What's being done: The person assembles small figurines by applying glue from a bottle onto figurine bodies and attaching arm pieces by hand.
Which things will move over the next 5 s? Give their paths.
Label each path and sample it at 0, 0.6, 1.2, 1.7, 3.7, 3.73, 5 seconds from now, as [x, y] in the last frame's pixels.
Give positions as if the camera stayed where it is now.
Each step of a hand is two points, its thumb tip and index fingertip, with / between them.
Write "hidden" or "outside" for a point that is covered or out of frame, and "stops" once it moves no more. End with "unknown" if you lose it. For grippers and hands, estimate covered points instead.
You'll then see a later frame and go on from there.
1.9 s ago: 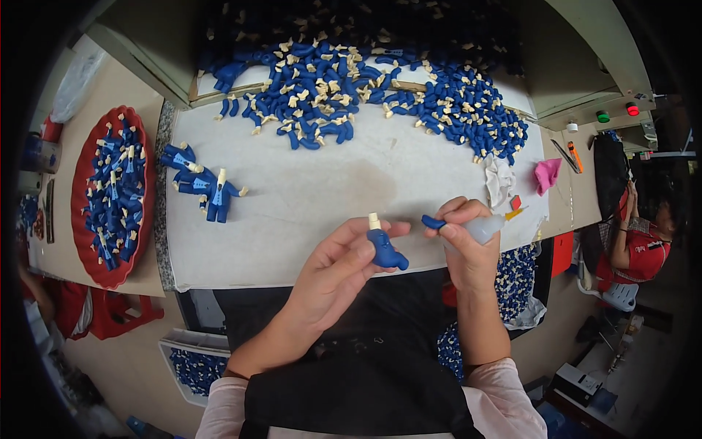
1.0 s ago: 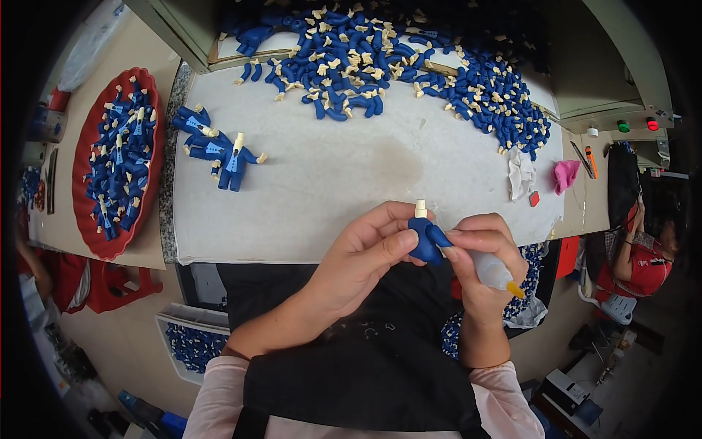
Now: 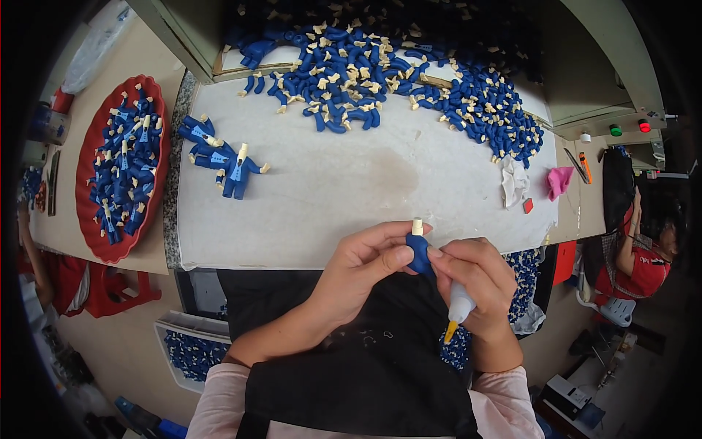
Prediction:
clear glue bottle with yellow nozzle: [461, 304] [453, 320] [439, 323] [438, 327] [456, 286] [457, 282] [485, 282]
blue figurine body: [417, 249] [420, 251] [415, 255] [416, 259] [428, 247] [431, 244] [478, 241]
blue figurine arm piece: [426, 251] [421, 266] [408, 270] [408, 272] hidden hidden hidden
left hand: [408, 251]/[421, 227] [409, 251]/[428, 230] [398, 250]/[427, 237] [400, 253]/[427, 245] [418, 241]/[428, 220] [421, 240]/[430, 219] [484, 234]/[486, 220]
right hand: [437, 268]/[439, 250] [427, 286]/[441, 278] [418, 287]/[428, 275] [416, 290]/[426, 281] [432, 272]/[450, 261] [435, 269]/[451, 257] [460, 262]/[485, 253]

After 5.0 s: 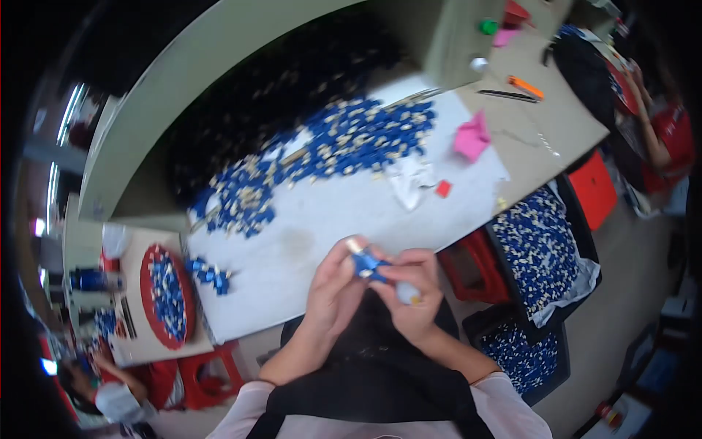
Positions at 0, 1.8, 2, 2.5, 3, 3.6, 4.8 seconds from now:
clear glue bottle with yellow nozzle: [407, 293] [364, 320] [363, 320] [365, 321] [365, 319] [362, 319] [376, 310]
blue figurine body: [366, 263] [330, 290] [332, 291] [333, 290] [334, 290] [333, 288] [327, 281]
left hand: [347, 260]/[368, 241] [317, 283]/[339, 261] [318, 285]/[340, 261] [320, 283]/[340, 261] [321, 284]/[341, 262] [322, 285]/[337, 261] [323, 284]/[327, 261]
right hand: [372, 284]/[383, 269] [346, 339]/[374, 312] [346, 338]/[373, 311] [347, 338]/[374, 312] [347, 335]/[373, 312] [347, 334]/[366, 312] [358, 324]/[385, 298]

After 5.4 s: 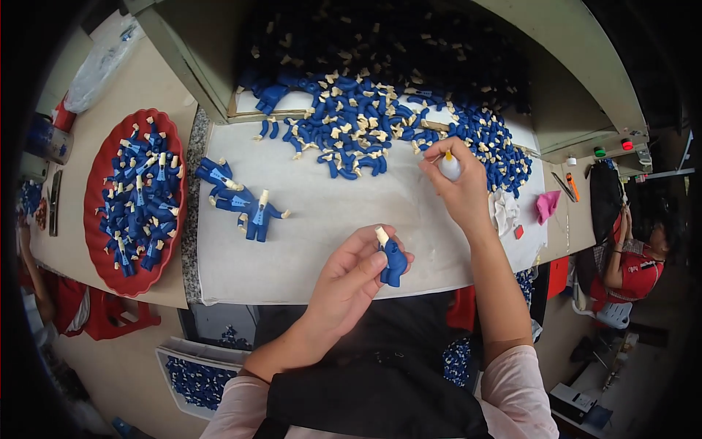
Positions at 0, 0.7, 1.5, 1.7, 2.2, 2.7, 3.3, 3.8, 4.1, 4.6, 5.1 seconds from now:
clear glue bottle with yellow nozzle: [450, 167] [442, 202] [486, 298] [483, 296] [466, 305] [450, 323] [462, 276] [454, 274] [453, 273] [421, 331] [447, 313]
blue figurine body: [392, 259] [381, 256] [428, 277] [428, 277] [422, 276] [423, 284] [422, 261] [417, 262] [417, 260] [418, 270] [421, 267]
blue figurine arm piece: hidden [415, 193] [448, 273] [444, 273] [436, 272] [432, 282] [433, 258] [427, 259] [427, 257] [412, 281] [408, 277]
left hand: [381, 257]/[392, 230] [369, 255]/[378, 228] [426, 284]/[430, 258] [426, 284]/[431, 259] [419, 282]/[423, 265] [416, 287]/[421, 273] [416, 266]/[423, 248] [410, 265]/[418, 249] [411, 263]/[418, 247] [403, 277]/[414, 250] [402, 262]/[425, 241]
right hand: [428, 166]/[432, 158] [418, 208]/[417, 190] [451, 282]/[459, 272] [453, 283]/[456, 274] [442, 283]/[448, 275] [442, 301]/[445, 282] [439, 271]/[441, 260] [432, 271]/[435, 261] [431, 270]/[435, 259] [405, 292]/[418, 289] [418, 284]/[439, 264]

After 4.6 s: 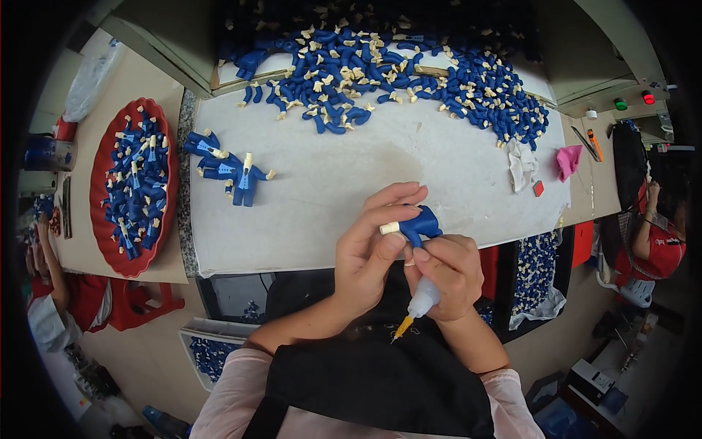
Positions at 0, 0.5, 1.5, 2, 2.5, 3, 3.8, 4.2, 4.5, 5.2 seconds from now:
clear glue bottle with yellow nozzle: [423, 297] [455, 277] [470, 253] [458, 240] [542, 329] [534, 293] [523, 260] [504, 247] [530, 259] [513, 304]
blue figurine body: [418, 226] [423, 223] [419, 228] [407, 218] hidden hidden [274, 191] stops
blue figurine arm piece: [414, 239] [409, 235] [442, 232] [419, 220] hidden hidden [291, 194] stops
blue figurine body: hidden hidden hidden hidden hidden hidden [452, 217] [436, 226] [441, 233] [450, 250]
left hand: [400, 235]/[412, 203] [398, 217]/[426, 194] [413, 236]/[413, 207] [405, 230]/[407, 198] [328, 198]/[333, 182] [403, 54]/[398, 31] [453, 194]/[463, 188] [452, 227]/[459, 223] [439, 225]/[450, 226] [437, 245]/[456, 229]
right hand: [406, 253]/[418, 249] [422, 244]/[443, 220] [435, 236]/[441, 226] [425, 228]/[427, 225] [502, 355]/[521, 321] [587, 427]/outside [498, 255]/[517, 235] [499, 257]/[511, 227] [520, 268]/[535, 241] [481, 324]/[529, 299]

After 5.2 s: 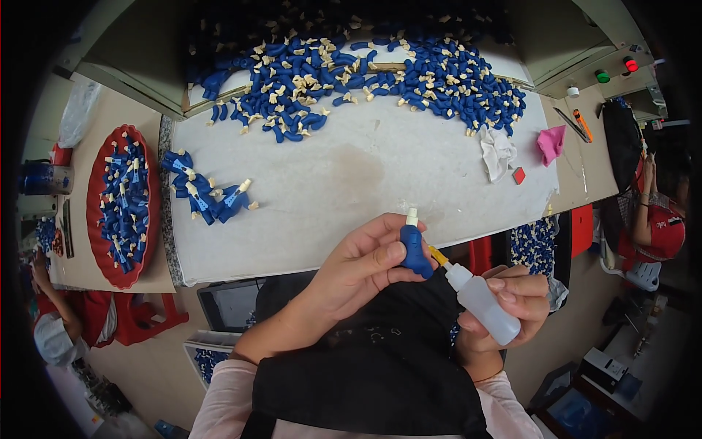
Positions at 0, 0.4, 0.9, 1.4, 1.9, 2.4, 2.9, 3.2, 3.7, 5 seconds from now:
clear glue bottle with yellow nozzle: [483, 304] [475, 304] [472, 300] [467, 302] [466, 299] [468, 296] [471, 298] [467, 295] [503, 156] [466, 264]
blue figurine body: [414, 248] [416, 248] [415, 247] [408, 238] [411, 238] [415, 246] [414, 244] [411, 239] [370, 220] [397, 235]
left hand: [397, 244]/[420, 226] [400, 250]/[417, 227] [400, 248]/[416, 225] [397, 243]/[411, 216] [395, 238]/[415, 215] [401, 243]/[420, 223] [401, 241]/[417, 220] [399, 239]/[414, 219] [352, 219]/[372, 194] [383, 234]/[399, 215]
right hand: [447, 327]/[502, 298] [439, 327]/[492, 296] [434, 322]/[489, 293] [432, 322]/[485, 296] [430, 320]/[483, 291] [433, 319]/[486, 290] [431, 311]/[487, 289] [434, 316]/[485, 286] [487, 159]/[507, 146] [415, 251]/[426, 240]

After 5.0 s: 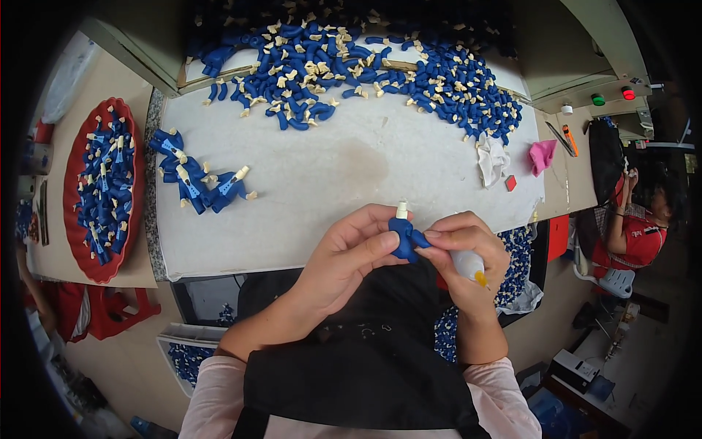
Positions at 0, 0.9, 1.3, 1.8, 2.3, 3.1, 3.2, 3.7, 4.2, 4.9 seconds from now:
clear glue bottle with yellow nozzle: [468, 266] [468, 282] [462, 291] [451, 301] [423, 316] [425, 314] [425, 315] [438, 306] [433, 311] [429, 304]
blue figurine body: [403, 235] [407, 243] [407, 246] [406, 248] [402, 241] [406, 246] [405, 248] [412, 251] [411, 250] [408, 247]
blue figurine arm piece: [420, 238] [420, 247] [419, 250] [415, 253] hidden hidden hidden [411, 263] [407, 267] [405, 261]
left hand: [390, 233]/[404, 215] [397, 244]/[409, 224] [398, 251]/[408, 230] [401, 256]/[410, 230] [398, 248]/[415, 222] [398, 250]/[414, 231] [398, 252]/[413, 233] [394, 244]/[419, 228] [395, 246]/[419, 227] [395, 237]/[417, 227]
right hand: [419, 250]/[432, 241] [422, 255]/[429, 244] [424, 257]/[429, 248] [430, 264]/[429, 250] [418, 272]/[419, 262] [418, 279]/[420, 265] [417, 279]/[420, 265] [414, 273]/[428, 256] [410, 275]/[422, 261] [405, 270]/[419, 259]

